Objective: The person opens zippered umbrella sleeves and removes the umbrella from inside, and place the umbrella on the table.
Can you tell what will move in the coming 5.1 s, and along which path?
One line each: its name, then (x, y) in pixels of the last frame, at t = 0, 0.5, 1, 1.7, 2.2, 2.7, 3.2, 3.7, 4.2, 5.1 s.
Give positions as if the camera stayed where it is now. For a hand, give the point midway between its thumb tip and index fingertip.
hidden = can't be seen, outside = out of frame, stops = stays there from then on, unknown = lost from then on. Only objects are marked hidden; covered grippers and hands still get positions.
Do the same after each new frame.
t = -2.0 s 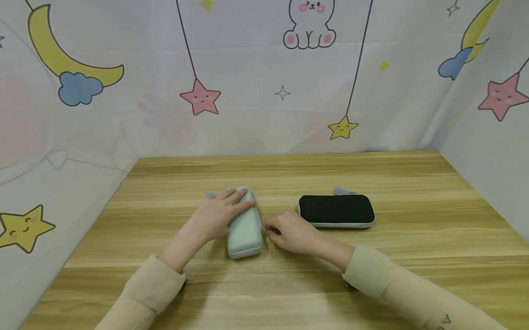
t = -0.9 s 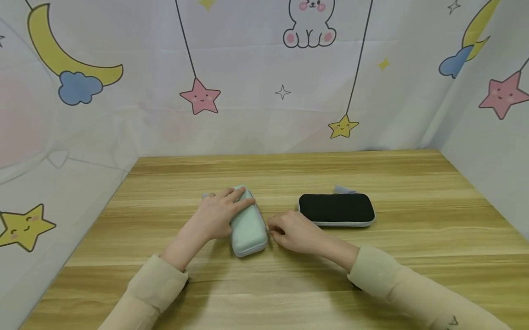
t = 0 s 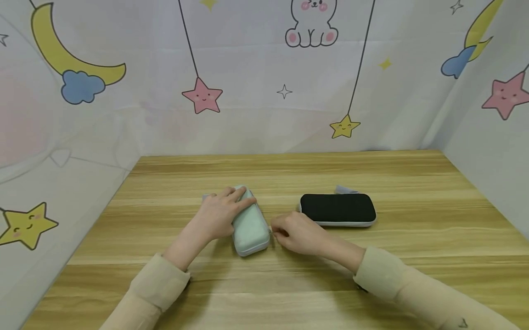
right hand: (273, 235) (275, 237) (276, 239) (277, 241) (278, 241) (282, 241) (283, 241) (283, 241) (284, 242) (287, 241)

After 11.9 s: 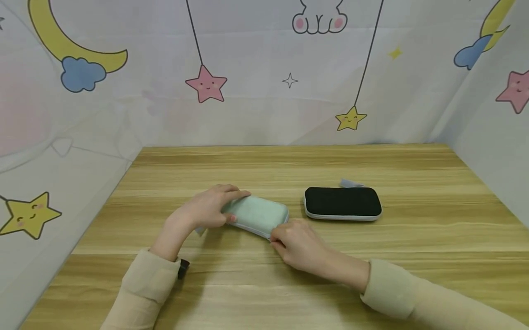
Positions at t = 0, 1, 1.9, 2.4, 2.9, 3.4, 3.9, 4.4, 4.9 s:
right hand: (269, 244) (266, 244) (263, 238) (261, 238) (256, 237) (254, 236) (250, 236) (247, 235) (243, 235)

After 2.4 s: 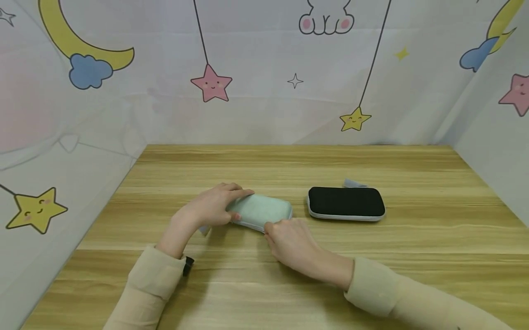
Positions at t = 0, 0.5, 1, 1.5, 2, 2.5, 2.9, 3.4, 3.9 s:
right hand: (265, 237) (261, 236) (259, 235) (254, 235) (251, 234) (247, 233) (245, 233) (242, 232) (249, 237)

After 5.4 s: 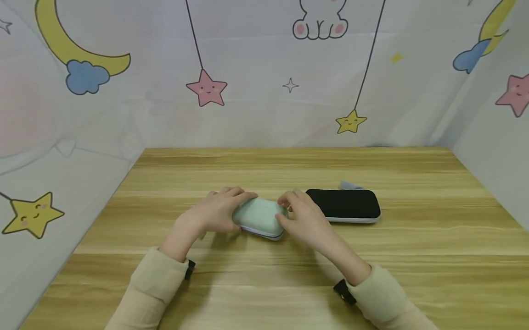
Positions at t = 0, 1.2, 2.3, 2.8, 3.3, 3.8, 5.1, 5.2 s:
mint green zippered umbrella case: (254, 215) (257, 215) (260, 210) stops
left hand: (245, 210) (252, 208) (255, 201) (256, 205) (272, 221) (272, 223) (267, 218) (267, 217)
right hand: (272, 210) (269, 220) (266, 224) (266, 223) (267, 224) (266, 227) (272, 231) (273, 232)

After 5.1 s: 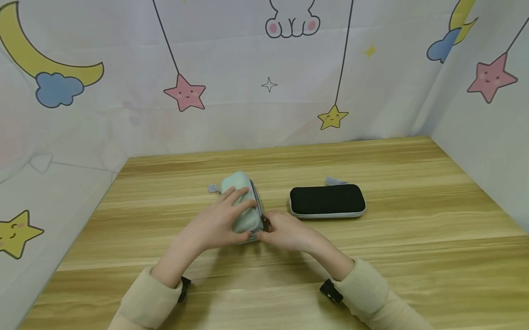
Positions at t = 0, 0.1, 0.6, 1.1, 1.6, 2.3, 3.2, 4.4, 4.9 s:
mint green zippered umbrella case: (243, 207) (243, 207) (242, 207) (240, 207) (237, 211) (234, 212) (230, 213) (224, 212) (224, 211)
folded light blue umbrella: hidden hidden (244, 213) (244, 213) (244, 213) (244, 213) (244, 213) (229, 211) (230, 209)
left hand: (251, 218) (251, 217) (249, 217) (239, 220) (230, 225) (219, 227) (212, 230) (207, 230) (206, 230)
right hand: (256, 231) (258, 231) (258, 232) (256, 231) (254, 236) (253, 236) (248, 213) (229, 214) (230, 212)

